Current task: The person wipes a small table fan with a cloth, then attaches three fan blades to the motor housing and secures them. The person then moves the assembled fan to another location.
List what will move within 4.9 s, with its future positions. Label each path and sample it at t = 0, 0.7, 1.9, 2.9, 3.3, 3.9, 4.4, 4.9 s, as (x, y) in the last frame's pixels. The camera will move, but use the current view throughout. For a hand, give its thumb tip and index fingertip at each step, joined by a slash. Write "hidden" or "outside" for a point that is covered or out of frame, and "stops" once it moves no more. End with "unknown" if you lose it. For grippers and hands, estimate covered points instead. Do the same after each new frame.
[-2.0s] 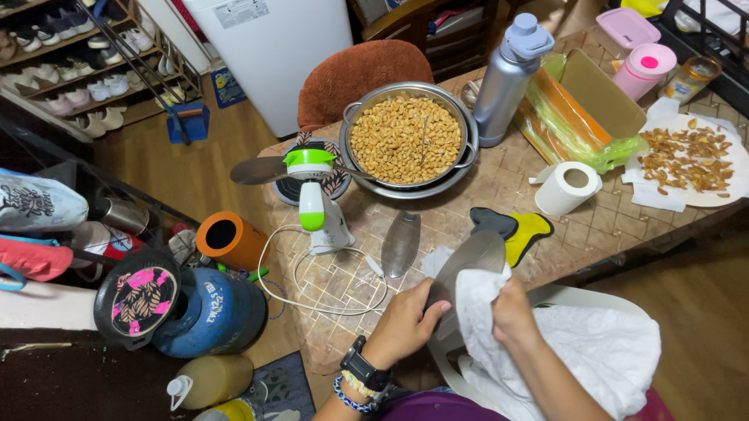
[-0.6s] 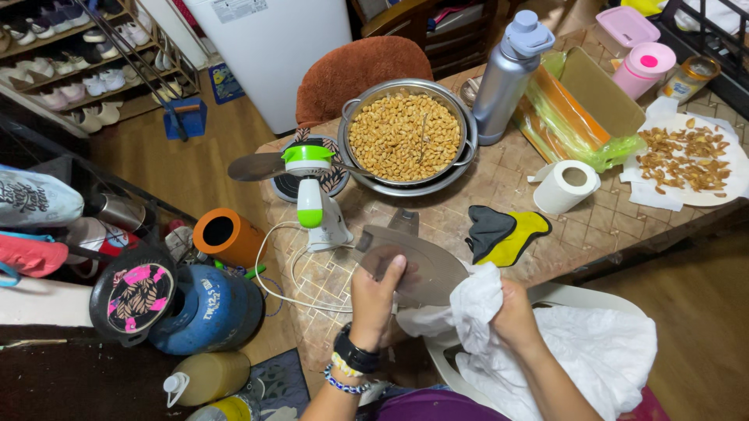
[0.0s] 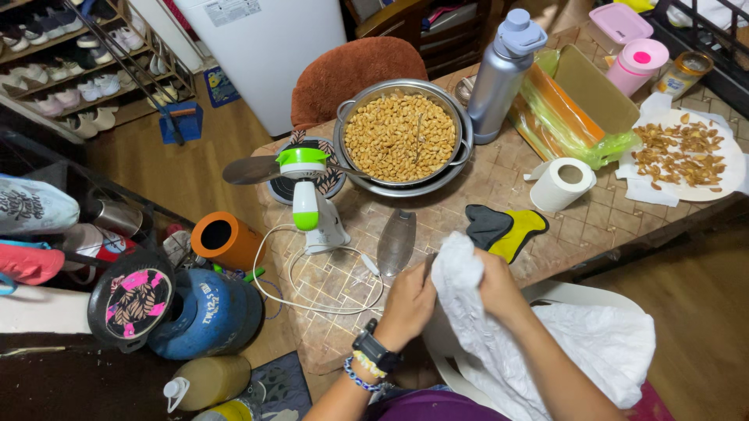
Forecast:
white cloth: (521, 333) (521, 352) (534, 350) (540, 347) (536, 335) (546, 332) (555, 344) (544, 359)
translucent gray fan blade: (433, 271) (405, 248) (464, 263) (450, 264) stops
translucent gray fan blade: (397, 242) (397, 242) (397, 242) (421, 230) (485, 237) (516, 282) (483, 292) (466, 248)
left hand: (435, 270)/(432, 274) (366, 204)/(383, 226) (437, 282)/(441, 277) (405, 244)/(400, 242) (449, 262)/(444, 253) (443, 277)/(449, 265) (485, 239)/(483, 240) (418, 201)/(426, 201)
right hand: (455, 277)/(453, 259) (476, 359)/(455, 338) (537, 358)/(520, 326) (545, 335)/(519, 308) (528, 267)/(520, 245) (542, 259)/(536, 246) (499, 290)/(490, 279) (476, 338)/(469, 326)

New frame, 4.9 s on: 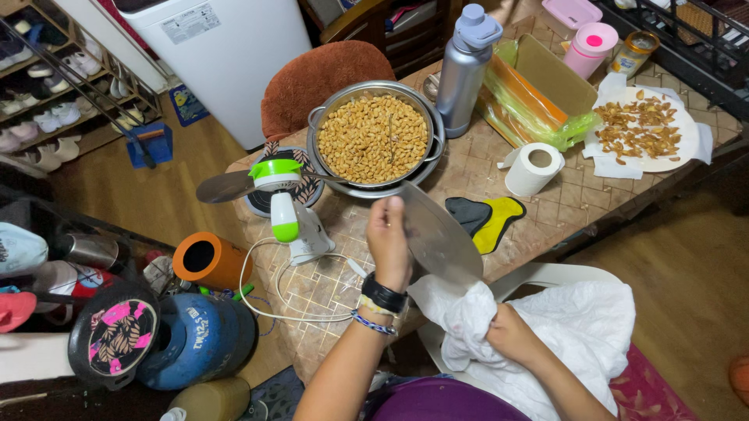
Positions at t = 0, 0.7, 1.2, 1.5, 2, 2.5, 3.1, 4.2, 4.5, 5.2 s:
white cloth: (532, 339) (536, 326) (543, 328) (537, 333) (534, 321) (541, 315) (529, 327) (522, 325) (520, 325) (515, 324)
translucent gray fan blade: (439, 237) (493, 238) (496, 243) (488, 252) (490, 247) (519, 247) (504, 253) (492, 271) stops
left hand: (395, 200)/(402, 199) (451, 276)/(452, 274) (451, 285)/(448, 281) (445, 293)/(444, 288) (437, 295)/(431, 275) (426, 279)/(436, 273) (495, 290)/(488, 252) (464, 288)/(453, 288) (471, 284)/(448, 291) (476, 287)/(471, 280)
right hand: (466, 327)/(458, 316) (514, 252)/(515, 248) (483, 281)/(478, 273) (509, 257)/(508, 253) (536, 235)/(536, 224) (570, 231)/(570, 225) (513, 271)/(513, 253) (514, 273)/(512, 248) (522, 263)/(521, 244) (528, 270)/(518, 250)

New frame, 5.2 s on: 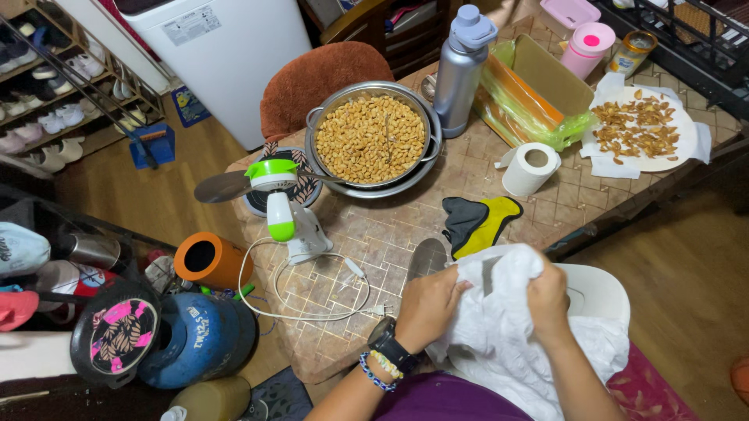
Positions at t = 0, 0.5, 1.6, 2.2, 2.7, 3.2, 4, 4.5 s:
white cloth: (509, 322) (532, 314) (514, 314) (517, 319) (517, 320) (512, 315) (519, 321) (525, 318)
translucent gray fan blade: (489, 271) (503, 273) (475, 221) (491, 241) (490, 249) (485, 233) (511, 238) (455, 267)
left hand: (470, 286)/(464, 279) (465, 295)/(468, 277) (441, 264)/(443, 257) (455, 286)/(454, 278) (447, 280)/(442, 265) (444, 267)/(441, 247) (452, 316)/(475, 293) (431, 256)/(435, 231)
right hand: (522, 268)/(511, 248) (550, 234)/(548, 233) (504, 275)/(499, 260) (523, 238)/(519, 233) (519, 252)/(508, 256) (504, 270)/(498, 273) (525, 285)/(525, 279) (489, 303)/(485, 291)

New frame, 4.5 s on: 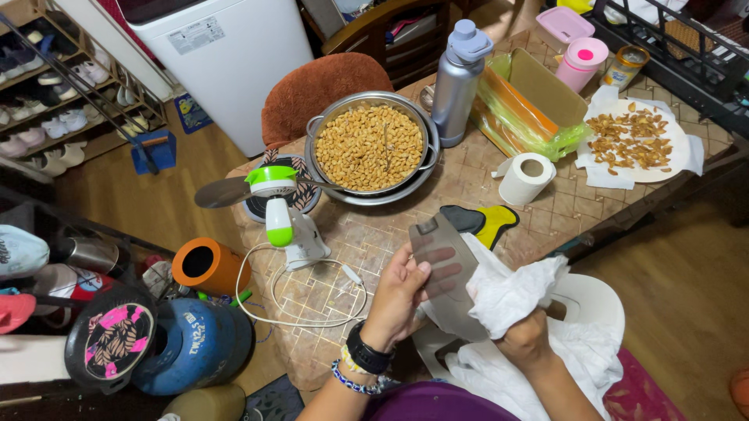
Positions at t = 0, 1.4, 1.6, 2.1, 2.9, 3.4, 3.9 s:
small white and green table fan: (280, 214) (280, 214) (280, 214) (280, 214) (289, 218) (247, 211) (201, 227)
white cloth: (521, 327) (513, 351) (507, 353) (505, 356) (463, 346) (442, 362) (426, 368)
translucent gray fan blade: (451, 275) (437, 278) (422, 254) (389, 265) (366, 254) stops
left hand: (429, 264)/(434, 238) (438, 279)/(442, 258) (407, 252)/(408, 235) (421, 300)/(423, 271) (313, 222)/(313, 220) (310, 227)/(321, 241) (296, 227)/(297, 248)
right hand: (485, 312)/(481, 300) (455, 296)/(453, 289) (453, 316)/(447, 305) (480, 348)/(470, 304) (446, 340)/(428, 321) (357, 320)/(350, 301) (331, 316)/(329, 289)

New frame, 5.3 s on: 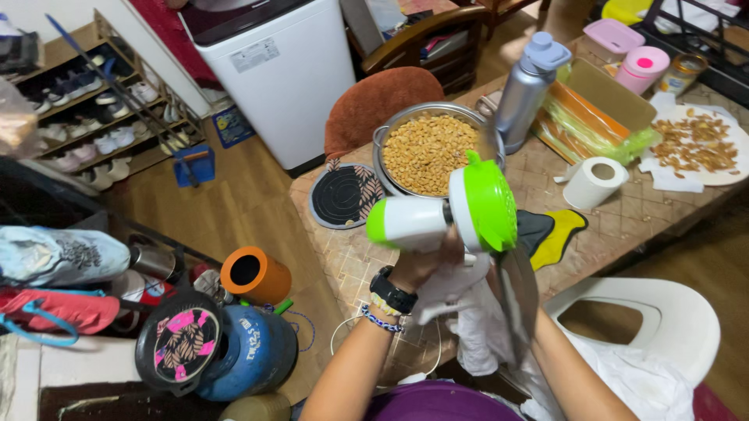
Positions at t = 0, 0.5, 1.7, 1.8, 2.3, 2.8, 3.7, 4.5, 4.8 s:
small white and green table fan: (447, 220) (343, 230) (425, 238) (399, 224) (387, 217) (376, 222) (371, 238) (360, 236) (356, 232)
white cloth: (497, 333) (502, 318) (524, 363) (522, 368) (585, 380) (520, 353) (523, 342) (496, 332) (496, 332)
left hand: (456, 243)/(456, 231) (395, 216)/(400, 238) (437, 261)/(431, 282) (438, 233)/(433, 254) (443, 233)/(438, 248) (419, 224)/(421, 239) (385, 244)/(383, 239) (365, 267)/(356, 241) (362, 259)/(345, 227)
right hand: (485, 249)/(471, 248) (510, 260)/(489, 258) (452, 297)/(445, 252) (460, 309)/(445, 271) (475, 316)/(463, 285) (495, 304)/(476, 278) (566, 356)/(573, 337) (482, 329)/(484, 310) (479, 296)/(520, 268)

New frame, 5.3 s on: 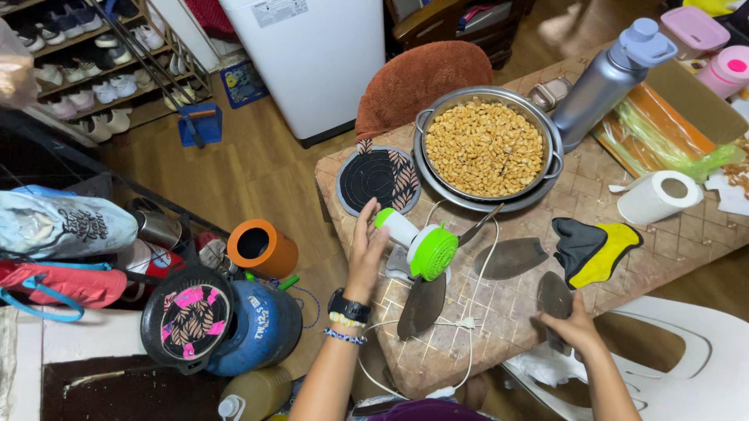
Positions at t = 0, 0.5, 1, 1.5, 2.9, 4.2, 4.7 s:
small white and green table fan: (419, 246) (422, 244) (437, 247) (443, 246) (441, 246) (447, 241) (437, 239)
translucent gray fan blade: (555, 306) (574, 244) (498, 169) (497, 164) (518, 226) (506, 244) (524, 227)
left hand: (388, 228)/(374, 199) (380, 204)/(399, 207) (422, 210)/(415, 205) (450, 252)/(415, 214) (456, 275)/(426, 226) (468, 267)/(438, 233) (454, 269)/(419, 223)
right hand: (538, 315)/(580, 287) (559, 273)/(580, 230) (493, 190)/(488, 183) (493, 186)/(488, 181) (556, 226)/(548, 215) (500, 252)/(519, 242) (601, 185)/(584, 170)

